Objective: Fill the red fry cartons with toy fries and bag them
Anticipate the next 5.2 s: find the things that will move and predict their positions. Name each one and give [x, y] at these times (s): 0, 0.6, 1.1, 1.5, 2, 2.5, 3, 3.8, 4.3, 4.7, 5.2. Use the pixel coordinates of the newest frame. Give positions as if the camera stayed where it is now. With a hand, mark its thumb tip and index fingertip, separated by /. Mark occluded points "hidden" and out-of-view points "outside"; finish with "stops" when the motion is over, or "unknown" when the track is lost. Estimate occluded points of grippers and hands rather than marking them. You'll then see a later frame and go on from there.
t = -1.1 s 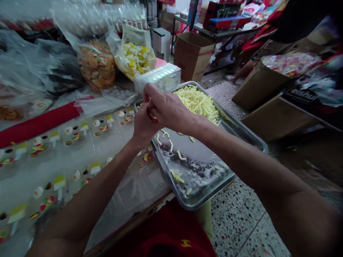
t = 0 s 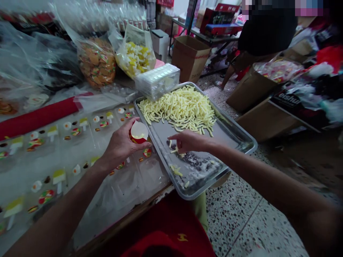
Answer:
red fry carton: [139, 133] [179, 139] [159, 135] [158, 130] [157, 127] [161, 135] [149, 136] [71, 158] outside outside outside
left hand: [151, 143]/[141, 120] [180, 148]/[179, 128] [163, 139]/[161, 124] [165, 135]/[161, 116] [164, 136]/[159, 114] [166, 143]/[161, 120] [155, 144]/[147, 123] [100, 157]/[81, 137] outside [10, 192]/outside [8, 140]/[11, 134]
right hand: [182, 150]/[169, 142] [183, 133]/[181, 132] [161, 136]/[157, 137] [165, 129]/[160, 126] [176, 130]/[176, 132] [183, 126]/[183, 126] [172, 135]/[170, 135] [86, 161]/[79, 164] [11, 166]/[11, 166] outside [53, 158]/[52, 161]

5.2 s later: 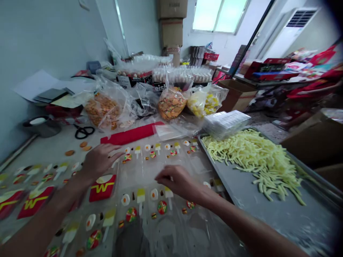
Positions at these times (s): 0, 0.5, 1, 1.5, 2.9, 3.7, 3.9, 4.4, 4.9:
red fry carton: hidden hidden hidden hidden [191, 155] [247, 184] [254, 183] [238, 172] [240, 178]
stack of red fry cartons: [144, 131] [145, 126] [142, 121] [163, 130] [162, 154] [187, 171] stops
stack of red fry cartons: [121, 138] [110, 138] [124, 127] hidden [165, 125] stops
left hand: [123, 151]/[122, 146] [135, 133]/[135, 124] [131, 130]/[130, 122] [159, 128]/[159, 123] [191, 162]/[194, 144] [249, 194]/[252, 164] [254, 191]/[255, 161] [242, 181]/[239, 153] [239, 190]/[240, 165]
right hand: [157, 179]/[153, 180] [205, 186]/[200, 187] [167, 127]/[168, 112] [178, 123]/[179, 121] [195, 155]/[194, 158] [294, 187]/[287, 186] [282, 191]/[275, 179] [276, 185]/[267, 184] [255, 185]/[251, 185]

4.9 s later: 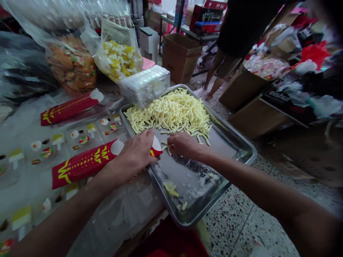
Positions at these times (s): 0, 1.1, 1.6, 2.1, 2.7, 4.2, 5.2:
red fry carton: [155, 147] [179, 123] [163, 135] [175, 154] [183, 147] [187, 151] [185, 143]
left hand: [155, 159]/[155, 133] [180, 130]/[171, 109] [168, 143]/[161, 118] [173, 161]/[173, 144] [181, 153]/[179, 135] [186, 161]/[182, 140] [185, 150]/[180, 125]
right hand: [174, 147]/[171, 148] [201, 133]/[193, 132] [187, 154]/[184, 137] [182, 148]/[181, 148] [180, 147]/[178, 144] [195, 151]/[197, 149] [185, 142]/[185, 137]

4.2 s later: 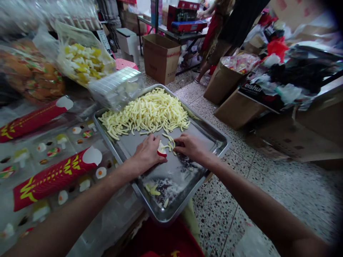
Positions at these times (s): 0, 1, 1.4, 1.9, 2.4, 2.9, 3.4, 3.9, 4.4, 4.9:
red fry carton: [161, 150] [150, 143] [111, 179] outside outside outside outside outside hidden hidden
red fry carton: hidden hidden hidden hidden hidden hidden hidden [92, 147] [134, 147] [135, 133]
stack of red fry cartons: [57, 178] [57, 178] [57, 178] [57, 178] [57, 178] [57, 178] [81, 168] [51, 176] [45, 180] [45, 180]
left hand: [165, 160]/[160, 140] [160, 149]/[152, 125] [143, 165]/[125, 137] [70, 199]/[20, 173] outside outside outside [88, 167]/[77, 143] [140, 156]/[131, 128] [148, 141]/[133, 117]
right hand: [174, 149]/[176, 146] [156, 142]/[155, 137] [130, 149]/[127, 146] [20, 193]/[12, 192] outside outside [70, 160]/[83, 162] [93, 152]/[99, 155] [167, 129]/[169, 113] [177, 131]/[170, 124]

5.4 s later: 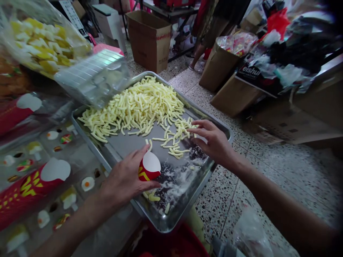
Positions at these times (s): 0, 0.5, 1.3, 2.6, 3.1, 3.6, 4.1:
red fry carton: [150, 167] [161, 169] [153, 170] [148, 153] [143, 147] [150, 147] [150, 144]
left hand: [159, 183]/[149, 144] [162, 179]/[160, 152] [152, 183]/[157, 154] [152, 163]/[153, 138] [150, 156]/[146, 134] [154, 157]/[151, 136] [155, 155]/[151, 138]
right hand: [191, 139]/[185, 134] [178, 157]/[174, 154] [163, 162]/[163, 159] [163, 158]/[154, 155] [172, 143]/[175, 145] [171, 133]/[170, 134] [152, 142]/[150, 147]

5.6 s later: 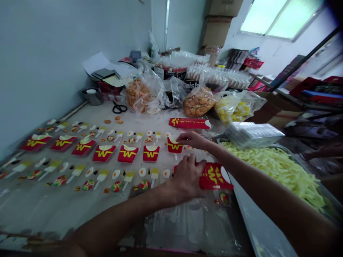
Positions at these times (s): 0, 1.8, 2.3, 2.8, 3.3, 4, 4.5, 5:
red fry carton: [174, 144] [175, 153] stops
red fry carton: hidden [185, 140] [234, 165] [265, 193] [262, 182] [258, 188] [264, 186] [281, 186]
stack of red fry cartons: [206, 176] [166, 138] [180, 139] stops
left hand: [206, 194]/[204, 164] [186, 149]/[185, 132] [232, 178]/[240, 151] [262, 202]/[271, 180] [262, 190]/[268, 168] [257, 196]/[268, 176] [260, 195]/[270, 180] [282, 200]/[297, 183]
right hand: [178, 143]/[176, 143] [187, 140]/[185, 144] [239, 171]/[235, 174] [331, 234]/[337, 220] [333, 224]/[321, 216] unknown

